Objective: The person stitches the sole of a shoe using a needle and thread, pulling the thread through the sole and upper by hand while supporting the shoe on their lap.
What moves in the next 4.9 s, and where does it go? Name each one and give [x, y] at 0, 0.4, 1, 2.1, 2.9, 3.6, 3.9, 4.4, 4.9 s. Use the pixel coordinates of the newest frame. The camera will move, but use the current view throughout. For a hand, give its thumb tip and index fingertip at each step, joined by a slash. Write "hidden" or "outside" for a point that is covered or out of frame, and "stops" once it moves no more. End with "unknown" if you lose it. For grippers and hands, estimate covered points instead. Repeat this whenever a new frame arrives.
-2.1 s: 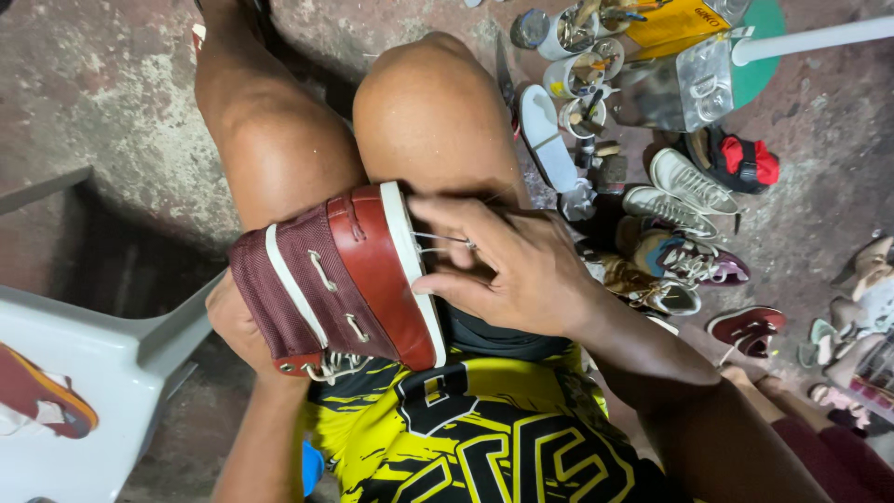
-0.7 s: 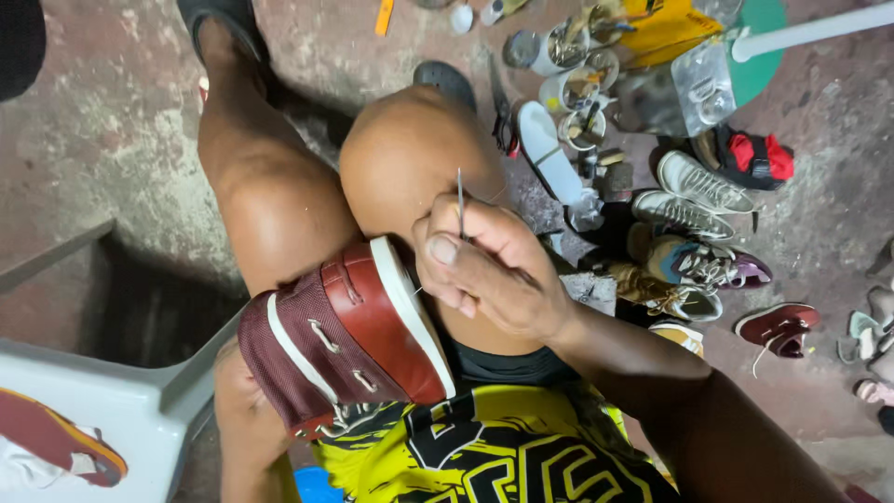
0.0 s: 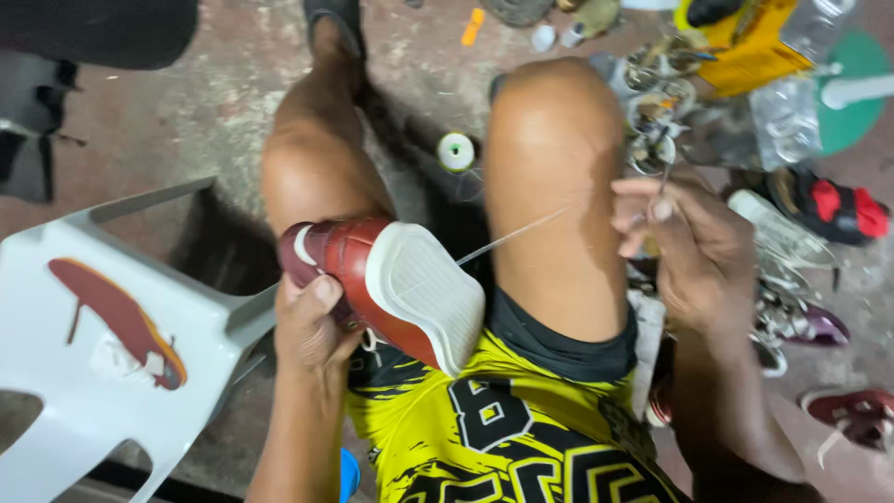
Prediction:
maroon high-top shoe with white sole: [380, 286] [388, 300] [380, 292] [402, 264] [406, 266] [452, 273] [477, 279] [444, 296] [431, 296]
stitching awl needle: [665, 189] [450, 304] [426, 312] [471, 272] [470, 263] [551, 250] [577, 258] [580, 268] [544, 279]
white stitching thread: [524, 231] [536, 227] [536, 227] [477, 228] [455, 266] [356, 298] [391, 285] [455, 261] [526, 235]
left hand: [326, 287]/[336, 238] [316, 304]/[345, 246] [337, 305]/[348, 245] [446, 293]/[437, 255] [446, 287]/[436, 254] [335, 305]/[346, 298] [256, 310]/[268, 302] [344, 312]/[350, 313] [398, 291]/[411, 294]
right hand: [659, 206]/[628, 186] [492, 314]/[448, 294] [470, 320]/[414, 302] [504, 287]/[464, 261] [475, 270]/[475, 272] [538, 256]/[521, 249] [557, 263]/[552, 255] [561, 272]/[551, 258] [533, 278]/[517, 272]

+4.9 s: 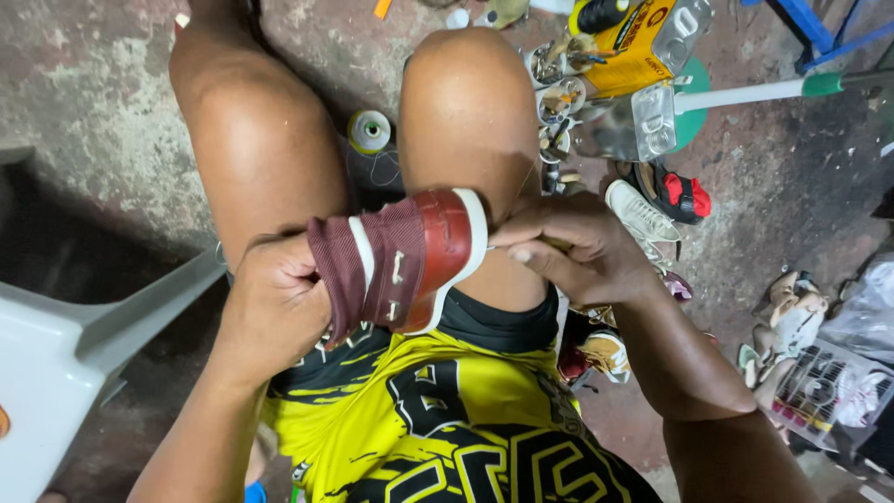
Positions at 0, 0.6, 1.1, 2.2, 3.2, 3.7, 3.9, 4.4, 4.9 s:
maroon high-top shoe with white sole: [398, 265] [386, 259] [375, 262] [379, 262] [364, 232] [366, 219] [358, 218] [447, 199] [379, 207]
stitching awl needle: [524, 246] [505, 245] [500, 246] [493, 242] [514, 235] [504, 224] [501, 219] [506, 232] hidden
white stitching thread: [520, 196] [512, 195] [503, 196] [532, 174] [507, 229] [523, 220] [521, 218] [482, 213] [459, 220]
left hand: [359, 260]/[373, 264] [386, 275]/[381, 241] [379, 287]/[379, 241] [377, 278]/[376, 247] [498, 267]/[483, 244] [499, 237]/[487, 216] [487, 231]/[480, 216] [440, 216]/[438, 183] [481, 280]/[484, 159]
right hand: [511, 246]/[496, 239] [511, 253]/[497, 239] [512, 254]/[497, 244] [475, 266]/[514, 235] [507, 239]/[565, 227] [502, 226]/[559, 223] [501, 224]/[556, 219] [474, 258]/[469, 210] [458, 248]/[460, 240]

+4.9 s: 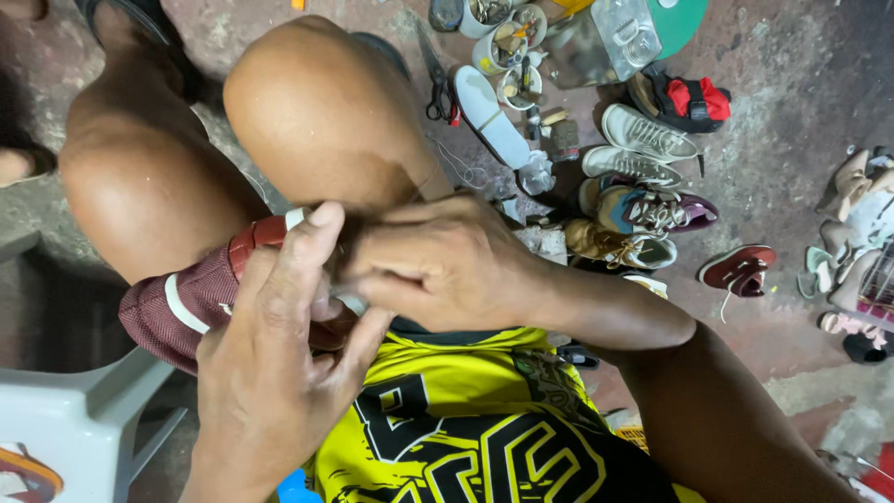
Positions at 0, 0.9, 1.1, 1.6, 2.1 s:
maroon high-top shoe with white sole: [223, 291] [214, 299] [228, 299] [288, 311] [313, 300]
white stitching thread: [363, 254] [402, 233] [380, 269] [371, 262] [153, 290]
left hand: [392, 315]/[321, 208] [403, 305]/[314, 186] [399, 309]/[334, 211] [226, 346]/[236, 325] [163, 343]/[184, 339]
right hand: [363, 285]/[366, 276] [557, 197]/[548, 162] [423, 251]/[390, 207] [360, 319]/[324, 222] [363, 304]/[338, 208]

